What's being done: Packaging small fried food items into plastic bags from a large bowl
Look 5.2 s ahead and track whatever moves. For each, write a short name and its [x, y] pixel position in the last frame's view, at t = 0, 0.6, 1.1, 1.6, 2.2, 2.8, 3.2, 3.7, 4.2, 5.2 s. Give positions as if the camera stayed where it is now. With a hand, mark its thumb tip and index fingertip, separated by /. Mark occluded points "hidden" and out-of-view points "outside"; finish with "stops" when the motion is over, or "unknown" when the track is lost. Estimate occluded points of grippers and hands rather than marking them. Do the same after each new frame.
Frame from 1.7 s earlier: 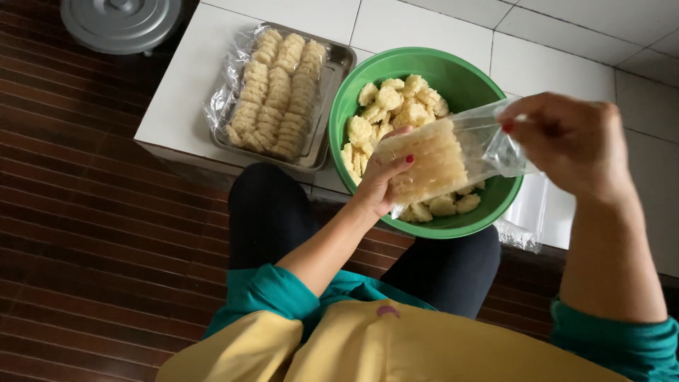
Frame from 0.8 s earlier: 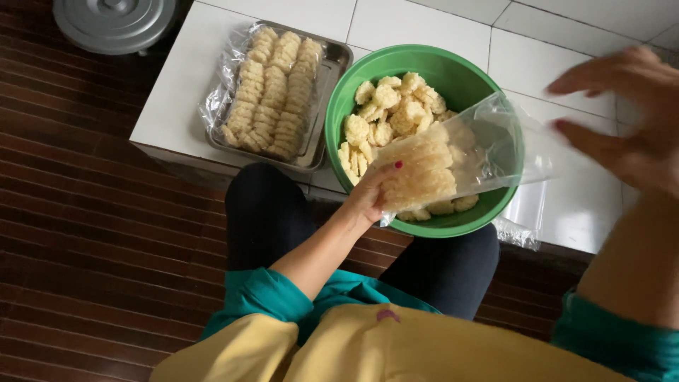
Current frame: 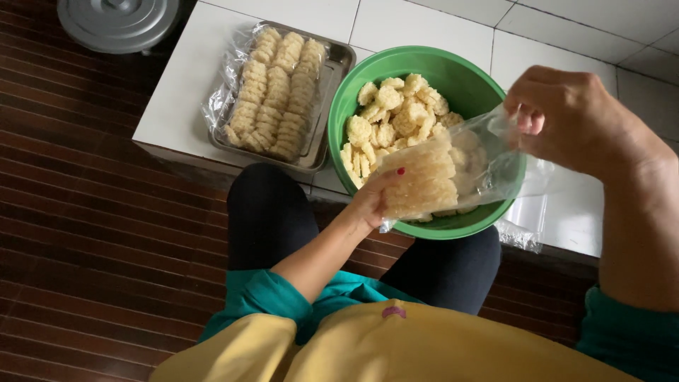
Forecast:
clear plastic bag of crackers: [451, 168] [454, 168] [450, 164] [449, 142] [432, 169] [422, 189] [421, 181] [389, 147] [382, 145] [390, 146]
left hand: [402, 174]/[413, 168] [404, 174]/[415, 170] [397, 170]/[411, 168] [381, 146]/[418, 144] [375, 132]/[398, 139] [392, 167]/[406, 160] [391, 149]/[404, 142] [343, 110]/[362, 101] [333, 114]/[350, 103] [341, 120]/[359, 110]
right hand: [515, 127]/[515, 111] [494, 159]/[494, 100] [568, 148]/[559, 124] [514, 107]/[495, 106] [442, 208]/[429, 201] [407, 266]/[409, 211] [396, 236]/[401, 195] [489, 198]/[480, 198] [422, 147]/[423, 123] [433, 192]/[440, 188]

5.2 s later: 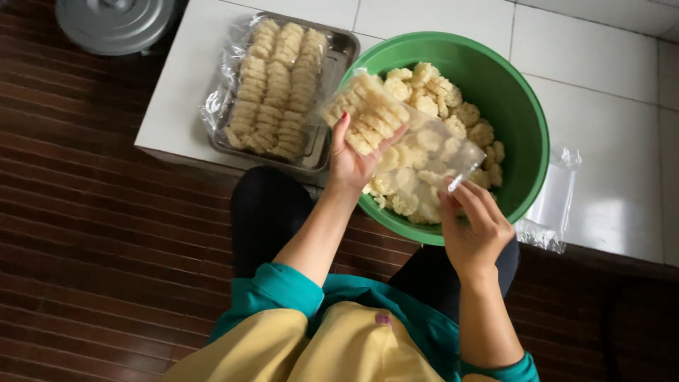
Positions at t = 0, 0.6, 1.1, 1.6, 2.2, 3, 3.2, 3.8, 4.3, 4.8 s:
clear plastic bag of crackers: [395, 138] [383, 134] [386, 139] [384, 139] [382, 140] [372, 133] [372, 133] [372, 132] [371, 134] [378, 138]
small stack of round rice crackers: [431, 179] [383, 159] [376, 166] [363, 165] [364, 166] [359, 163] [360, 162] [359, 162] [359, 164] [365, 167]
small stack of round rice crackers: hidden hidden hidden hidden hidden hidden hidden [443, 139] [463, 173] [404, 200]
left hand: [342, 111]/[362, 97] [327, 108]/[361, 97] [329, 112]/[368, 101] [323, 115]/[365, 102] [317, 100]/[375, 103] [315, 111]/[354, 91] stops
right hand: [440, 189]/[448, 186] [388, 167]/[389, 168] [388, 174]/[390, 184] [371, 181]/[375, 171] [369, 179]/[372, 176] [496, 156]/[491, 161] [447, 158]/[446, 144] [429, 137]/[434, 135] [486, 176]/[484, 168] [428, 206]/[424, 199]

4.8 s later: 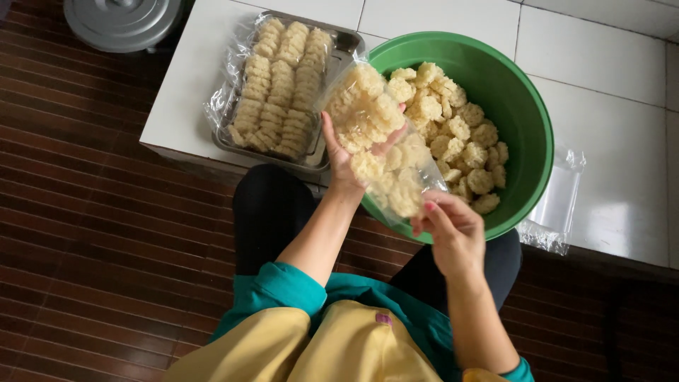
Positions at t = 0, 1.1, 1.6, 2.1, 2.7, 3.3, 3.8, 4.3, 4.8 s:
clear plastic bag of crackers: [379, 136] [376, 139] [371, 134] [369, 135] [369, 132] [373, 132] [375, 134] [370, 131] [364, 132]
small stack of round rice crackers: [405, 198] [368, 165] [363, 164] [362, 163] [362, 161] [368, 161] hidden hidden hidden
small stack of round rice crackers: hidden hidden hidden hidden [455, 127] [398, 184] [374, 157] [369, 157] [363, 154]
right hand: [429, 205]/[425, 198] [368, 179]/[382, 167] [393, 203]/[399, 212] [424, 128]/[420, 102] [461, 142]/[459, 136] [406, 213]/[415, 193] [382, 174]/[393, 156] [380, 178]/[386, 161] [451, 139]/[450, 123]

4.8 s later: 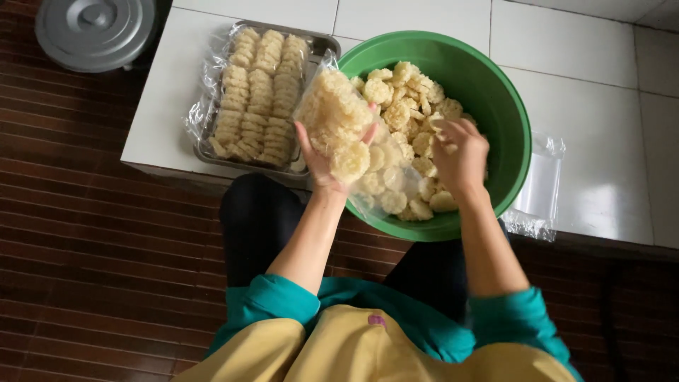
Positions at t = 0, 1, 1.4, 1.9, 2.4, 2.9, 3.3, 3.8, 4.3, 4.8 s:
small stack of round rice crackers: hidden [426, 119] [445, 212] [384, 164] [357, 158] hidden hidden hidden hidden hidden
small stack of round rice crackers: hidden hidden hidden hidden hidden hidden hidden hidden [444, 160] [404, 209]
right hand: [435, 140]/[433, 125] [418, 119]/[418, 113] [446, 223]/[458, 218] [389, 179]/[386, 176] [378, 161]/[373, 154] [386, 170]/[375, 147] [471, 147]/[457, 149] [404, 142]/[398, 139] [441, 166]/[460, 155] [412, 217]/[418, 216]

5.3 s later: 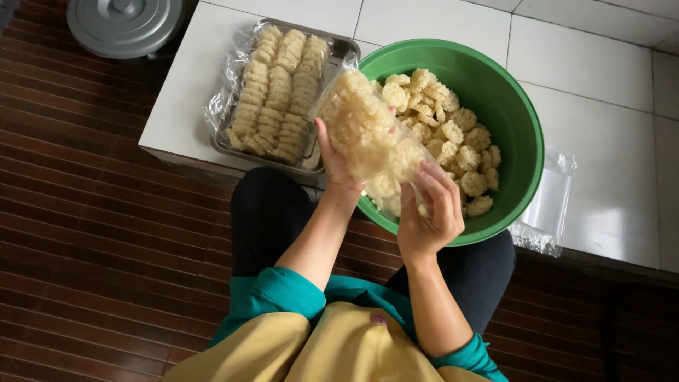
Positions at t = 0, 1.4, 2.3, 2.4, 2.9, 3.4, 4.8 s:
clear plastic bag of crackers: [375, 138] [383, 133] [401, 144] [401, 146] [400, 147] [401, 146] [395, 147]
small stack of round rice crackers: [406, 161] [399, 127] hidden hidden hidden hidden hidden
left hand: [315, 118]/[358, 102] [364, 122]/[375, 115] [384, 146]/[393, 133] [385, 147]/[394, 133] [381, 141]/[394, 131] [382, 143]/[392, 130] [383, 144]/[392, 136]
right hand: [406, 179]/[421, 175] [421, 142]/[420, 125] [415, 164]/[414, 166] [427, 169]/[419, 173] [464, 157]/[458, 158] [425, 195]/[419, 194] [419, 184]/[426, 151]

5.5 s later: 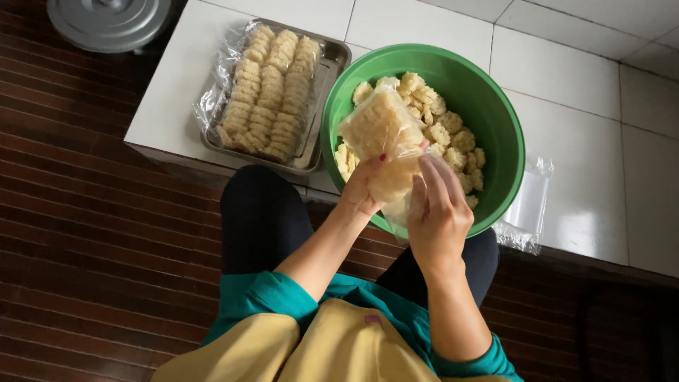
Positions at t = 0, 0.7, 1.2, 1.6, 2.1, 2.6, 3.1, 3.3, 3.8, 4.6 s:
clear plastic bag of crackers: [395, 154] [379, 141] [360, 122] [362, 125] [361, 119] [365, 117] stops
small stack of round rice crackers: hidden hidden hidden hidden hidden [414, 173] [402, 135] [405, 124] [401, 120] hidden
left hand: [388, 154]/[396, 144] [360, 134]/[370, 135] [337, 115]/[349, 109] [337, 117]/[346, 113] [340, 112]/[346, 105] [346, 109]/[349, 101] [349, 112]/[348, 102] [350, 112]/[346, 100] [352, 113]/[348, 99] [353, 118]/[348, 105]
right hand: [416, 174]/[419, 160] [485, 189]/[476, 182] [406, 156]/[405, 158] [380, 157]/[386, 161] [416, 147]/[414, 129] [432, 174]/[432, 165] [416, 156]/[425, 131] [420, 146]/[432, 126] [408, 136]/[427, 115] [413, 127]/[427, 126]

